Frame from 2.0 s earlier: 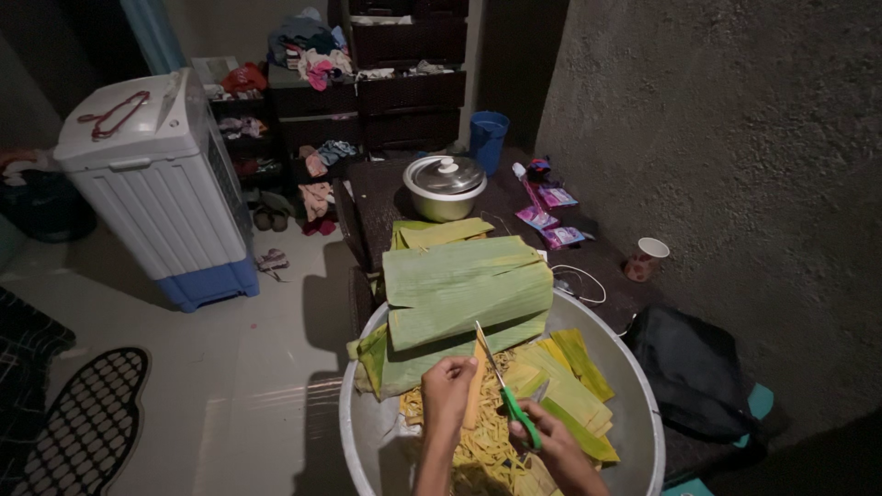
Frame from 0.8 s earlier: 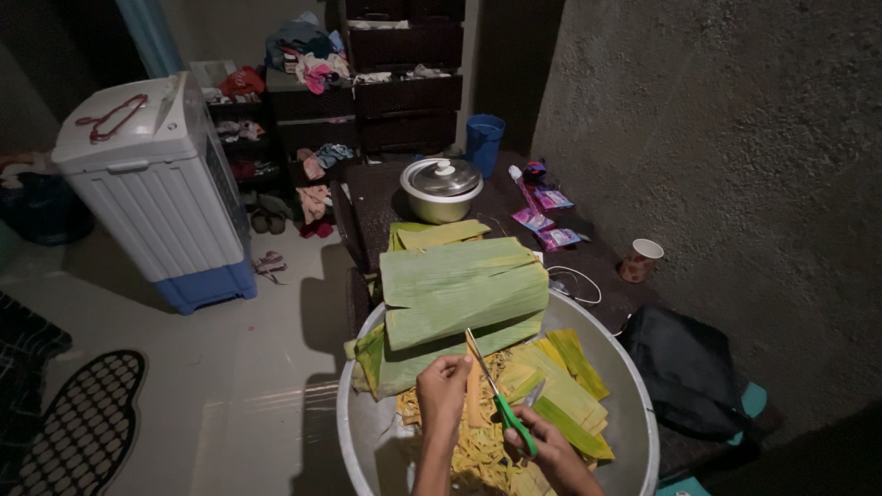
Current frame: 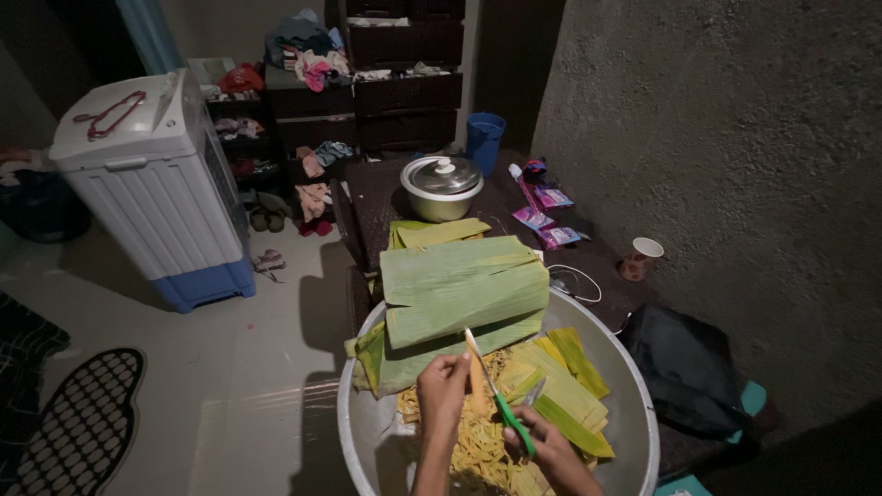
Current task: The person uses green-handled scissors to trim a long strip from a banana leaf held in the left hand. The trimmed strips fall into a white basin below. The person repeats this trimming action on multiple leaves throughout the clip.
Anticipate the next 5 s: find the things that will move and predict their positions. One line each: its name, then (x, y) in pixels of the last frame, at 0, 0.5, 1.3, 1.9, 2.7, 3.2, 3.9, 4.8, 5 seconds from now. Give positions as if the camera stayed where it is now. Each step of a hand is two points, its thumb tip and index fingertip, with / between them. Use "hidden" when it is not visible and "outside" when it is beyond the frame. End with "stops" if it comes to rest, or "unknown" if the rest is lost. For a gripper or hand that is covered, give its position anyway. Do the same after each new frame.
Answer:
short yellow-orange leaf strip: (477, 379) (478, 374) (473, 375) (469, 377) (478, 359) (477, 362) (471, 368) (482, 357) (481, 356)

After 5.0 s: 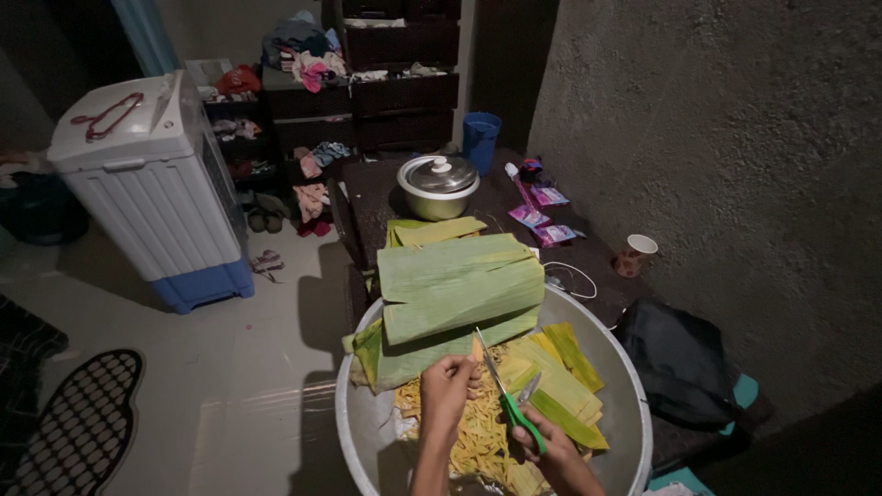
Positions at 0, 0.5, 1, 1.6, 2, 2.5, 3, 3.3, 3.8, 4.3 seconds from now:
green-handled scissors: (507, 397) (507, 398) (504, 400) (507, 406) (525, 407) (585, 416) (631, 418) (645, 427) (625, 417) (578, 392)
long green-yellow leaf strip: hidden hidden hidden hidden hidden hidden hidden (586, 455) (584, 440) (520, 380)
left hand: (472, 359)/(476, 364) (470, 357)/(475, 362) (474, 356)/(478, 362) (475, 355)/(477, 363) (492, 358)/(493, 364) (538, 386)/(527, 365) (584, 447)/(589, 452) (588, 458)/(596, 459) (590, 444)/(599, 444) (519, 358)/(526, 346)
right hand: (515, 427)/(504, 419) (516, 431)/(504, 423) (514, 431)/(505, 426) (515, 437)/(512, 433) (533, 439)/(529, 434) (592, 443)/(582, 438) (636, 445)/(626, 444) (650, 455)/(641, 455) (630, 443)/(620, 441) (584, 415)/(573, 416)

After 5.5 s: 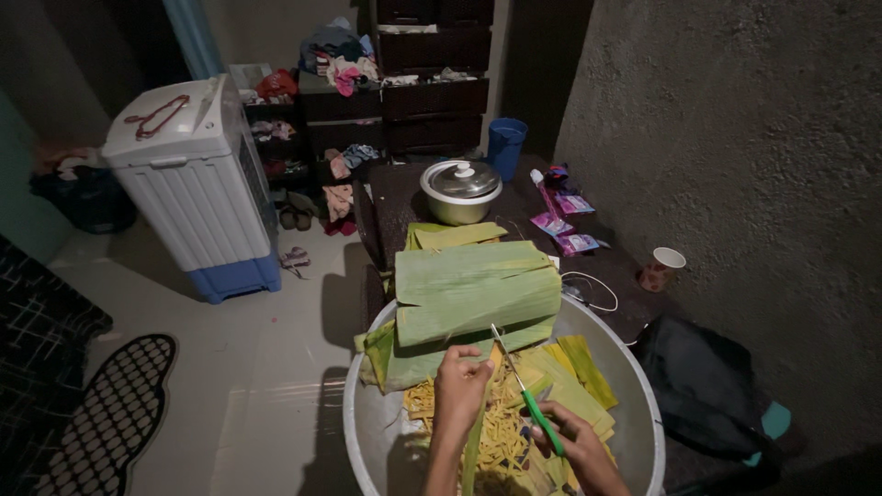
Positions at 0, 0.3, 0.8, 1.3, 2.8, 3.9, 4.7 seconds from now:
left hand: (489, 363)/(478, 354) (489, 359)/(475, 351) (492, 356)/(479, 349) (488, 356)/(473, 350) (494, 366)/(498, 373) (488, 348)/(491, 364) (491, 354)/(500, 369)

